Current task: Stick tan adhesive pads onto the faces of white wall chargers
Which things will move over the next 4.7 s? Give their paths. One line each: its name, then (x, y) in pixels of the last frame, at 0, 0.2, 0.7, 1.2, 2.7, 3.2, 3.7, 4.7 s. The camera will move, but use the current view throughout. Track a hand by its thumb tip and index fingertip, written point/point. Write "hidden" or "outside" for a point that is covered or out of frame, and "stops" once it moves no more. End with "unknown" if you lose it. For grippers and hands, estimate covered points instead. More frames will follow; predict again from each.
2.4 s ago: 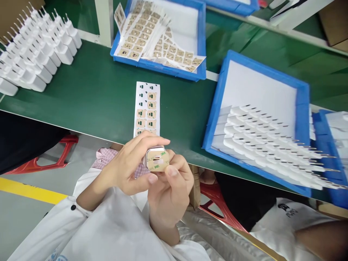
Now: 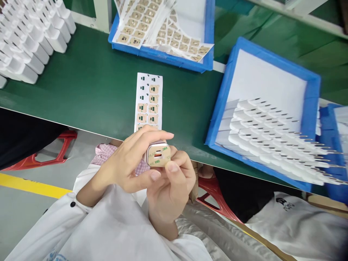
white wall charger: (157, 154) (157, 154) (152, 151) (154, 148) (149, 141) (181, 149) outside hidden
tan adhesive pad: (159, 155) (158, 154) (153, 151) (154, 150) (146, 140) hidden hidden hidden
left hand: (171, 186)/(180, 140) (167, 182)/(177, 143) (157, 160)/(168, 141) (150, 151)/(170, 139) (159, 136)/(157, 137) (174, 144)/(179, 150) (140, 115)/(135, 125) (138, 105)/(137, 106)
right hand: (169, 157)/(166, 173) (168, 156)/(165, 172) (158, 155)/(160, 167) (160, 152)/(167, 155) (187, 136)/(158, 148) (203, 155)/(170, 133) outside (341, 93)/(325, 101)

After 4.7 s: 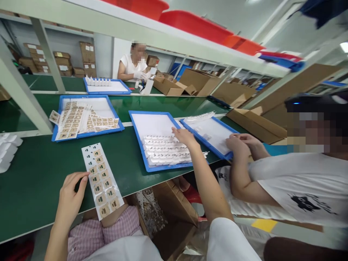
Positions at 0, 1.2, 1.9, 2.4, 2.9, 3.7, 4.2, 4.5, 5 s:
white wall charger: hidden hidden hidden outside (49, 198) (105, 209) (104, 201) (100, 207) (102, 213)
tan adhesive pad: (97, 154) (97, 154) (96, 166) (96, 183) (94, 179) (121, 179) (116, 182) (107, 209) (107, 213)
left hand: (87, 176)/(89, 175) (95, 160)/(96, 151) (85, 160)/(82, 150) outside (42, 202)/(41, 187) (117, 220)/(113, 196) (113, 210)/(107, 190) (106, 228)/(105, 194) (110, 234)/(109, 199)
right hand: (170, 129)/(171, 131) (101, 149)/(100, 152) (96, 168)/(101, 173) (94, 186)/(101, 186) (93, 185)/(102, 192) (120, 183)/(123, 194) (117, 187)/(122, 200) (111, 205)/(121, 220) (111, 212)/(119, 227)

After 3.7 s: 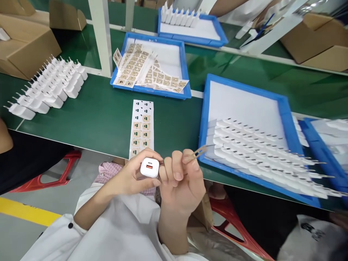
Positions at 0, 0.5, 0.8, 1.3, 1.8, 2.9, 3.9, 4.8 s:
white wall charger: (150, 167) (151, 161) (148, 164) (151, 171) (153, 172) (154, 170) (147, 162) (144, 159)
tan adhesive pad: (199, 152) (187, 152) (158, 171) (155, 174) (156, 175) (157, 171) (147, 163) (144, 160)
left hand: (162, 185)/(160, 161) (159, 174)/(158, 153) (152, 186)/(157, 156) (157, 195)/(162, 162) (160, 195)/(163, 163) (162, 187)/(163, 162) (140, 151)/(152, 157) (129, 149)/(148, 154)
right hand: (194, 156)/(184, 168) (187, 158)/(181, 174) (165, 171)/(167, 189) (162, 177)/(163, 193) (162, 178)/(163, 192) (161, 174)/(162, 186) (151, 164)/(152, 177) (134, 168)/(155, 171)

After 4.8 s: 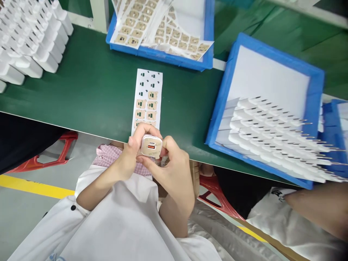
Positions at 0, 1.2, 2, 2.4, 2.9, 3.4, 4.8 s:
white wall charger: (151, 146) outside hidden hidden hidden hidden hidden
tan adhesive pad: (152, 95) (152, 95) (152, 95) (152, 95) (152, 95) (152, 94) (180, 95)
bunch of tan adhesive pad sheets: (153, 28) (153, 28) (153, 28) (153, 28) (153, 28) (153, 28) (158, 17)
left hand: (134, 135)/(156, 140) (123, 105)/(129, 106) (87, 96)/(94, 94) (142, 100)/(152, 84) (147, 98)/(156, 86) (148, 99)/(155, 86) (168, 38)/(165, 32)
right hand: (137, 155)/(163, 160) outside outside/(336, 94) (155, 94)/(150, 88) (159, 91)/(154, 92) (158, 90)/(154, 96) (190, 94)/(181, 103)

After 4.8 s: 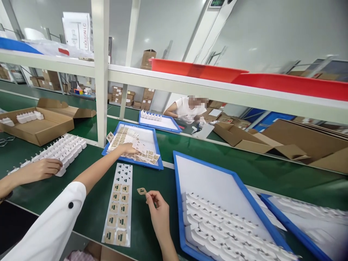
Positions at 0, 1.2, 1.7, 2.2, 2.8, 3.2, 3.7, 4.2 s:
tan adhesive pad: (142, 191) (139, 135) (138, 133) (153, 137) (162, 128) (134, 161) (149, 243) (151, 222)
left hand: (138, 154)/(137, 150) (129, 140)/(126, 137) (128, 134)/(126, 132) (142, 146)/(140, 143) (129, 159)/(130, 154) (52, 173)/(54, 166) (58, 176)/(59, 164) (68, 176)/(59, 169)
right hand: (147, 192)/(146, 198) (143, 133)/(142, 134) (141, 131)/(140, 131) (155, 133)/(155, 134) (164, 129)/(163, 134) (133, 167)/(137, 169) (154, 249)/(158, 249) (155, 227)/(154, 232)

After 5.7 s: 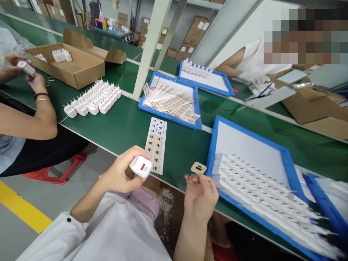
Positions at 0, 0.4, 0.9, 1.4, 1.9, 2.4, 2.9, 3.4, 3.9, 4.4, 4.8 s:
white wall charger: (141, 167) (167, 172) (172, 172) (173, 166) (171, 166) (171, 167) (170, 168) (171, 168) (169, 167) (167, 167) (170, 169)
tan adhesive pad: (198, 168) (191, 177) (193, 173) (176, 172) (172, 171) (171, 172) (171, 172) (171, 172) (169, 167) (167, 167) (169, 169)
left hand: (142, 172)/(147, 156) (173, 183)/(168, 163) (179, 180)/(177, 168) (178, 184)/(183, 161) (176, 181)/(179, 161) (176, 182)/(179, 162) (175, 182)/(179, 163) (175, 179)/(179, 163) (170, 173)/(174, 161) (163, 169)/(170, 163) (174, 178)/(173, 166)
right hand: (198, 170)/(196, 178) (196, 180)/(189, 197) (196, 175)/(191, 191) (183, 174)/(182, 185) (178, 173)/(178, 184) (177, 172)/(177, 184) (177, 173)/(177, 185) (177, 172)/(176, 184) (177, 172)/(185, 178) (177, 165)/(168, 166) (172, 159)/(172, 168)

